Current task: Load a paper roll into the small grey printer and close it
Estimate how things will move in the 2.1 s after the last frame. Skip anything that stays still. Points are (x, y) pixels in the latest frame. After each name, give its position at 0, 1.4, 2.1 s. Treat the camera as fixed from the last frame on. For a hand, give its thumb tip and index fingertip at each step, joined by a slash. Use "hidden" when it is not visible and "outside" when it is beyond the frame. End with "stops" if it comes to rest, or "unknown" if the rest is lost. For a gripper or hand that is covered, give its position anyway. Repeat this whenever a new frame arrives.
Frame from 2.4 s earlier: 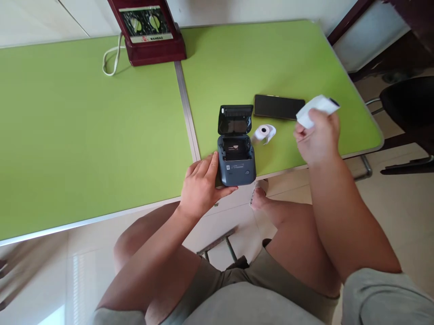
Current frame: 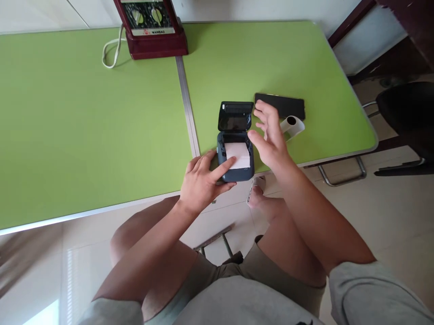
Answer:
left hand: (233, 181)/(234, 157) (240, 184)/(217, 147) (244, 185)/(219, 146)
right hand: (249, 135)/(253, 108) (251, 134)/(242, 132) (244, 141)/(242, 132)

